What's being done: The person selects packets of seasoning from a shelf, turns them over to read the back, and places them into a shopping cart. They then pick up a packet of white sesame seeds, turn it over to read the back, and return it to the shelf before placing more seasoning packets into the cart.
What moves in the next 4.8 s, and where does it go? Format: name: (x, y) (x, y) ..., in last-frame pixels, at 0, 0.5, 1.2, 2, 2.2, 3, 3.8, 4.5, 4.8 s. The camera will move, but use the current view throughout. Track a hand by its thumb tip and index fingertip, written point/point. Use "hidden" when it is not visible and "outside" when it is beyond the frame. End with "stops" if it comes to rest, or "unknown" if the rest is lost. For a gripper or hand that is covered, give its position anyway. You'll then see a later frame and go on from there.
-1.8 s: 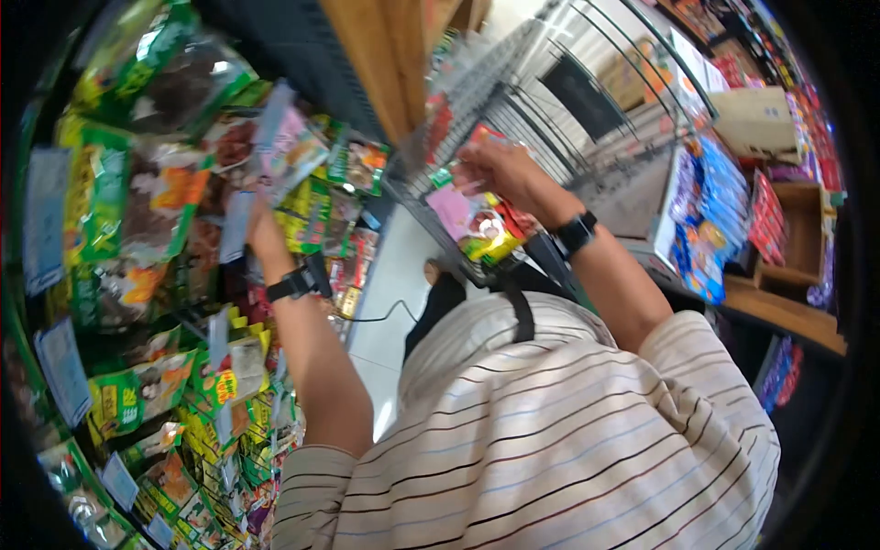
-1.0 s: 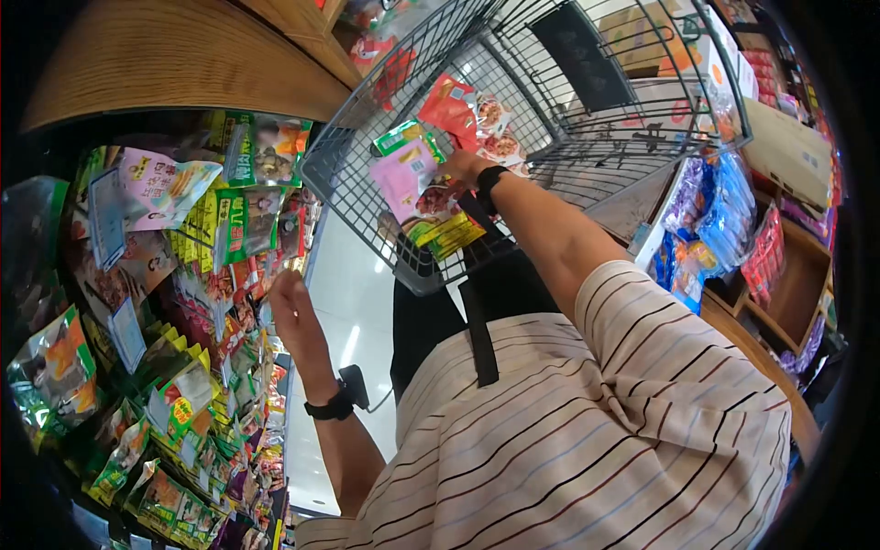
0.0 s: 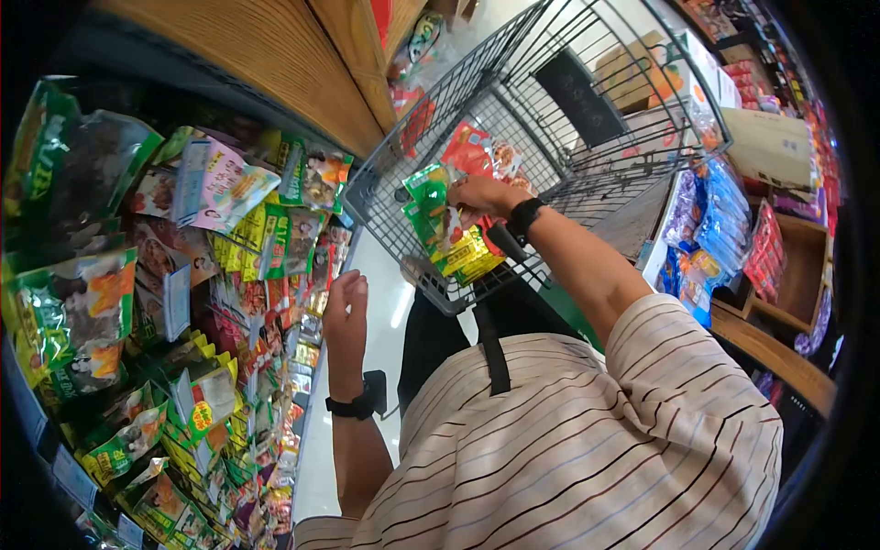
pink braised pork seasoning packet: (462, 205) (464, 252) (440, 288) (437, 238) (447, 238) (462, 267) (441, 263) (418, 261) (411, 270)
left hand: (365, 287)/(356, 274) (418, 294)/(390, 236) (411, 344)/(426, 296) (424, 337)/(429, 301) (421, 330)/(431, 300) (432, 358)/(440, 326) (410, 350)/(416, 318) (381, 341)/(380, 310) (373, 344)/(381, 323)
right hand: (449, 200)/(450, 207) (503, 223)/(480, 234) (552, 303)/(512, 287) (549, 261)/(502, 250) (562, 261)/(510, 259) (569, 278)/(530, 273) (542, 266)/(513, 264) (526, 276)/(495, 275) (518, 283)/(493, 287)

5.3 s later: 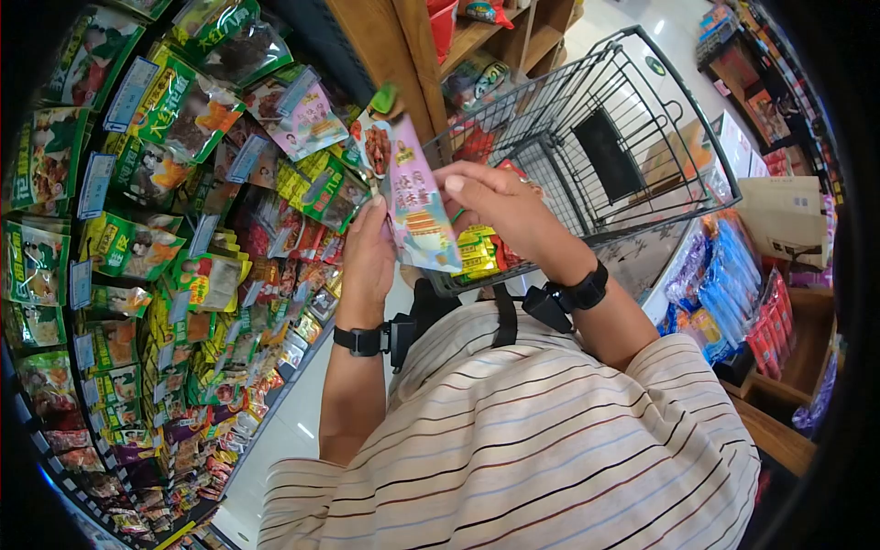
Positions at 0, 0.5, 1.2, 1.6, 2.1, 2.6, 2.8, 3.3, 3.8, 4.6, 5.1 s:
pink braised pork seasoning packet: (407, 186) (357, 193) (351, 194) (383, 169) (369, 171) (343, 171) (333, 166) (317, 148) (312, 133) (305, 112) (305, 112)
left hand: (379, 194)/(400, 187) (373, 198)/(429, 181) (365, 201)/(418, 188) (355, 197)/(359, 193) (339, 199)/(339, 188) (314, 198)/(321, 196) (304, 190)/(311, 187) (288, 166)/(296, 165) (281, 151)/(292, 151) (278, 163)/(278, 161) (349, 222)/(350, 220)
right hand: (449, 184)/(427, 188) (408, 286)/(381, 275) (411, 258)/(383, 254) (429, 174)/(424, 183) (417, 178)/(409, 184) (394, 177)/(392, 184) (386, 173)/(382, 177) (388, 169)/(382, 172) (390, 170)/(385, 173) (426, 182)/(421, 190) (496, 172)/(495, 175)

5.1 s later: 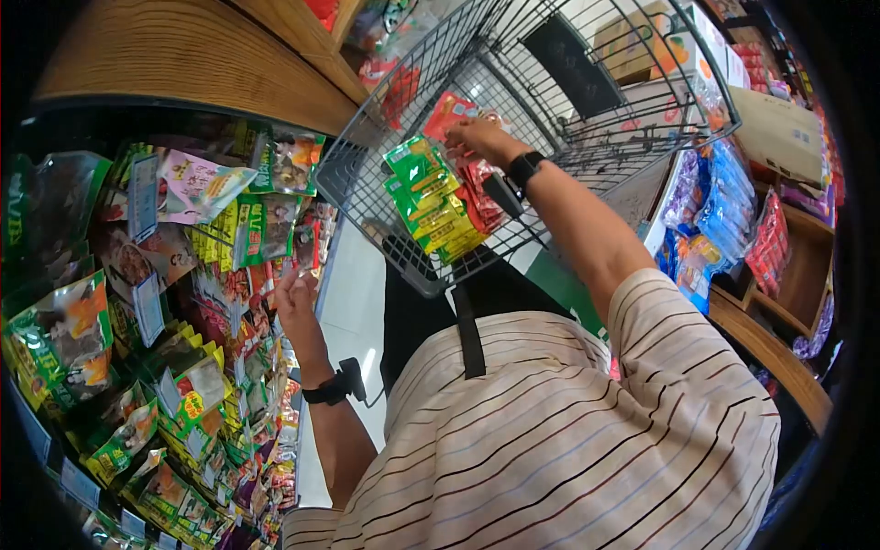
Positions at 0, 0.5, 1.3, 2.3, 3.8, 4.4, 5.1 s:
green and yellow white sesame packet: (414, 165) (414, 165) (416, 166) (353, 319) (295, 466) (301, 479) (301, 490)
left hand: (297, 282)/(296, 271) (310, 278)/(313, 270) (316, 279)/(321, 274) (344, 301)/(323, 272) (329, 477)/(290, 439) (328, 495)/(299, 462) (328, 506)/(306, 478)
right hand: (449, 135)/(447, 139) (447, 177)/(451, 186) (444, 182)/(448, 188) (407, 250)/(384, 254) (352, 495)/(343, 465) (366, 509)/(355, 470) (359, 509)/(354, 477)

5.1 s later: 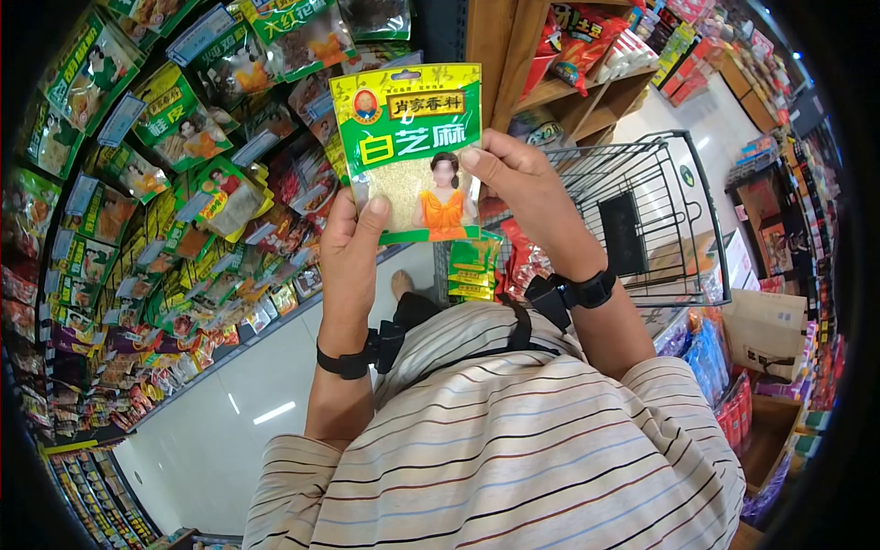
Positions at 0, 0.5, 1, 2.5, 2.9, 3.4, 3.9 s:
green and yellow white sesame packet: (411, 154) (374, 167) (376, 163) (352, 174) (348, 176) (375, 202) (286, 185)
left hand: (381, 200)/(385, 181) (373, 193)/(376, 162) (350, 183)/(419, 161) (331, 190)/(384, 161) (329, 193)/(381, 165) (361, 202)/(371, 199) (271, 193)/(273, 192)
right hand: (468, 153)/(455, 167) (434, 217)/(406, 194) (422, 253)/(395, 232) (420, 249)/(392, 230) (413, 246)/(394, 227) (421, 217)/(405, 210) (410, 199)/(398, 201)

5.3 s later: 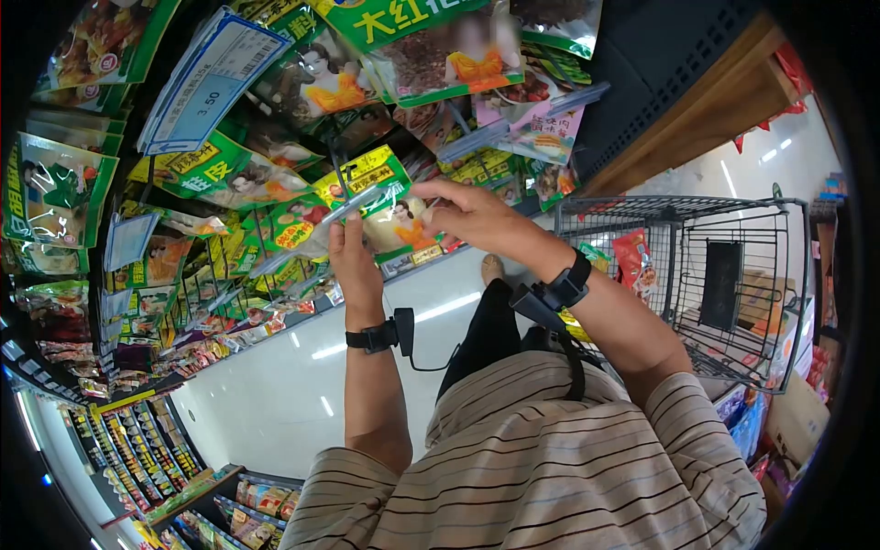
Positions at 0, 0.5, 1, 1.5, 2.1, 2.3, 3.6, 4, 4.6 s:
green and yellow white sesame packet: (378, 205) (368, 159) (354, 137) hidden hidden hidden hidden hidden hidden
red and white spicy seasoning packet: (634, 257) (634, 257) (634, 257) (634, 257) (634, 257) (636, 262) (661, 259) (616, 278) (578, 286)
left hand: (351, 215)/(355, 208) (338, 172)/(347, 174) (352, 161)/(346, 154) (480, 261)/(471, 249) (515, 274)/(505, 270) (520, 276)/(509, 274) (617, 332)/(616, 273) (595, 315)/(603, 278) (569, 320)/(576, 292)
right hand: (430, 216)/(413, 196) (463, 227)/(447, 204) (535, 248)/(521, 235) (620, 260)/(612, 259) (662, 280)/(657, 281) (662, 279)/(657, 282) (706, 288)/(690, 270) (700, 339)/(678, 313) (651, 332)/(630, 320)

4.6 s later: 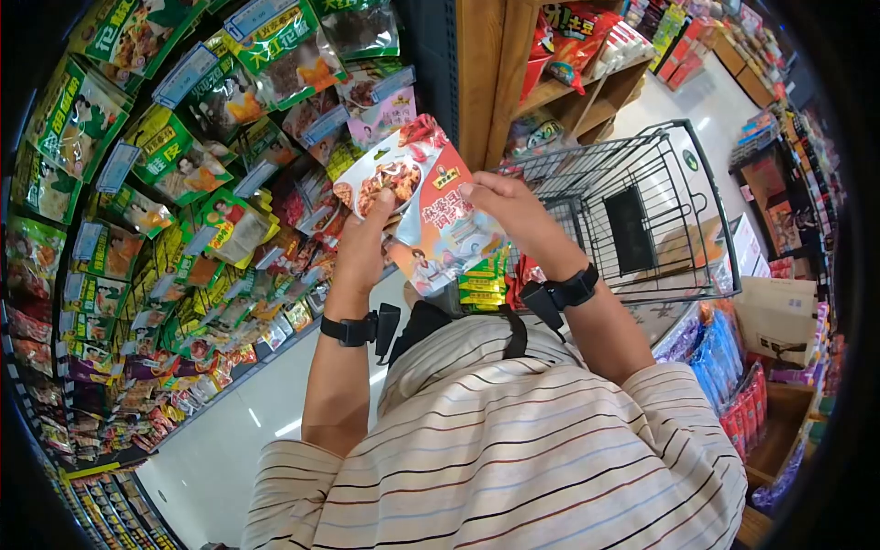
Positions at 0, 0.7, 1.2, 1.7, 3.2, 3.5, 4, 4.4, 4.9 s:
red and white spicy seasoning packet: (421, 203) (422, 201) (421, 206) (412, 207) (352, 186) (348, 168) (343, 164) (340, 160) (327, 147)
left hand: (384, 191)/(398, 187) (395, 220)/(406, 212) (398, 224)/(404, 212) (389, 225)/(395, 213) (323, 184)/(337, 184) (317, 166)/(330, 164) (313, 161)/(325, 157) (309, 157)/(323, 155) (292, 136)/(304, 138)
right hand: (466, 189)/(454, 196) (472, 188)/(461, 194) (470, 191)/(458, 194) (461, 191)/(449, 196) (448, 193)/(436, 191) (439, 185)/(429, 187) (435, 186)/(425, 188) (436, 190)/(428, 192) (439, 192)/(429, 196)

